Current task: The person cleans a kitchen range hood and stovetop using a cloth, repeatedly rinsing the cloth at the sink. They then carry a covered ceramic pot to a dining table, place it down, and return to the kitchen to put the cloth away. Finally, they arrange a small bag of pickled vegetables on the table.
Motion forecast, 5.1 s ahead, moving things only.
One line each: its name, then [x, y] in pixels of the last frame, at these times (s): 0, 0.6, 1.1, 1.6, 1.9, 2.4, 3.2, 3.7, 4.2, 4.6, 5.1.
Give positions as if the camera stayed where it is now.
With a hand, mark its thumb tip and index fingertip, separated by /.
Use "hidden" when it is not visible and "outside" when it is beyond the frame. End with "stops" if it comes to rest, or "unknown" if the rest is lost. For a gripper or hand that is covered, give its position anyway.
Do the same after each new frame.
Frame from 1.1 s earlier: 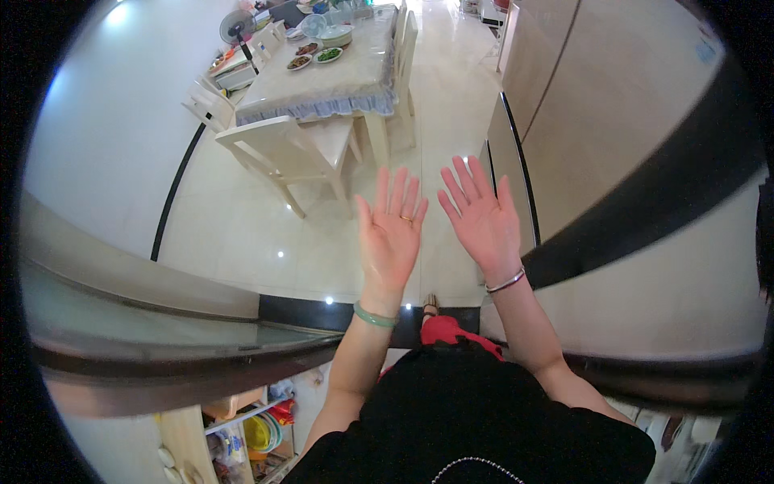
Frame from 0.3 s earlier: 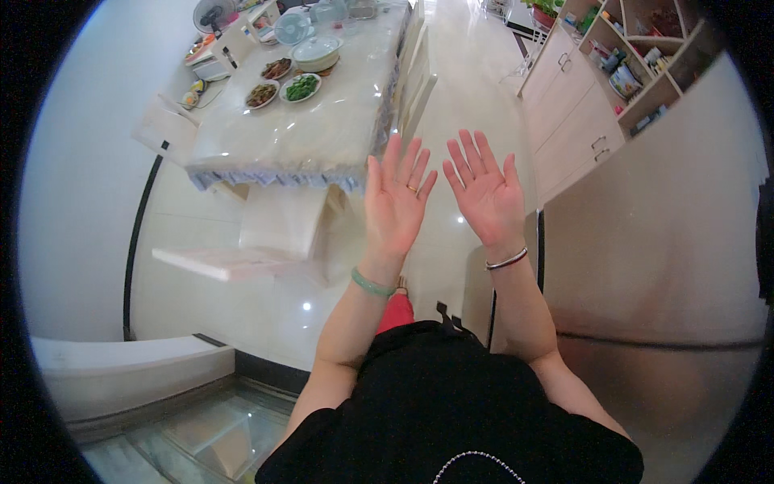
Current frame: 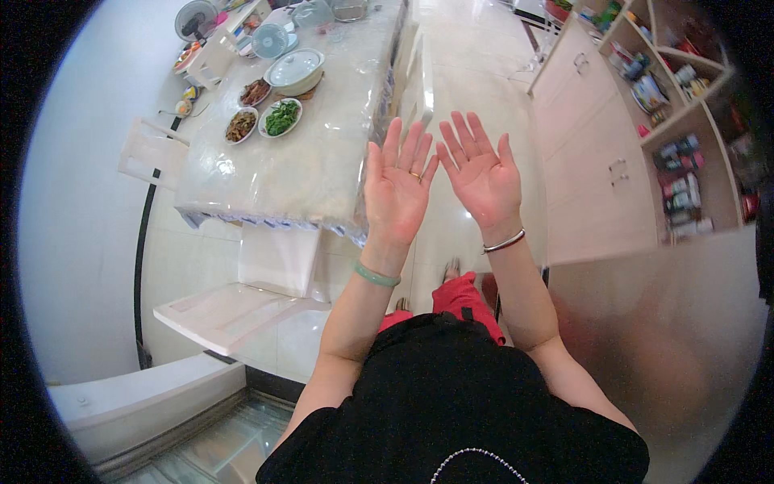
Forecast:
small clear drinking glass: hidden hidden [339, 28] [339, 28] [337, 44] [358, 30] hidden hidden hidden [357, 25] [357, 25]
bagged tub of pink pickled vegetables: hidden [324, 39] [324, 39] [324, 39] [324, 39] [324, 39] [327, 30] [332, 28] [340, 7] [345, 38] [349, 58]
left hand: [372, 146]/[399, 121] [386, 51]/[395, 42] [361, 14]/[364, 10] [333, 36]/[331, 43] [326, 41]/[323, 52] [349, 28]/[343, 35] [312, 27]/[297, 33] [308, 36]/[305, 40] [336, 27]/[324, 31] [342, 39]/[335, 42] [339, 61]/[340, 66]
right hand: [508, 134]/[473, 112] [453, 25]/[427, 23] outside [354, 17]/[350, 24] [348, 45]/[345, 46] [370, 32]/[368, 34] [332, 17]/[329, 19] [338, 13]/[344, 16] outside [351, 35]/[345, 38] [350, 50]/[343, 55]

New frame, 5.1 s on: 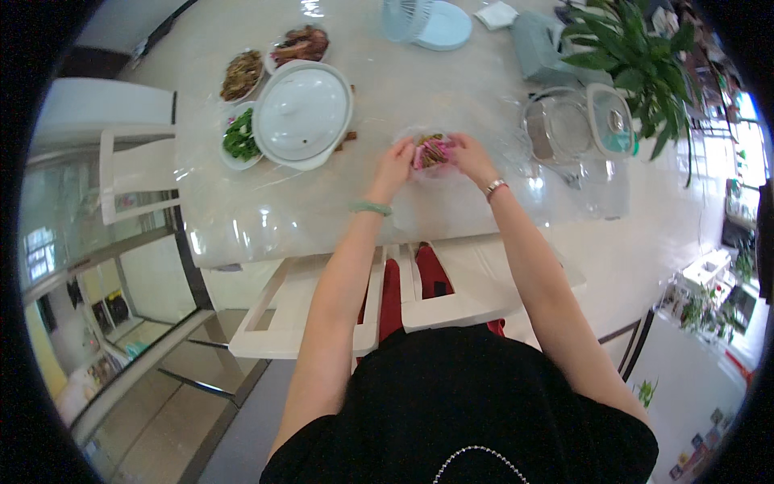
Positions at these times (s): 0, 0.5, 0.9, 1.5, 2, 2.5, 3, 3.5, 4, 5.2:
bagged tub of pink pickled vegetables: [433, 154] [376, 192] [298, 205] [250, 193] [248, 194] [225, 201] stops
left hand: [411, 145]/[415, 143] [338, 179]/[362, 178] [270, 190]/[298, 185] [238, 187]/[248, 181] [237, 182]/[243, 175] [216, 184]/[220, 177] [245, 133]/[249, 127] [229, 131]/[235, 129] [252, 83]/[258, 84] [262, 156]/[272, 146]
right hand: [455, 147]/[451, 135] [405, 187]/[394, 173] [325, 205]/[325, 187] [268, 195]/[278, 185] [272, 188]/[279, 183] [254, 192]/[261, 188] [279, 156]/[277, 161] [268, 161]/[268, 166] [274, 155]/[273, 158] [311, 163]/[312, 163]

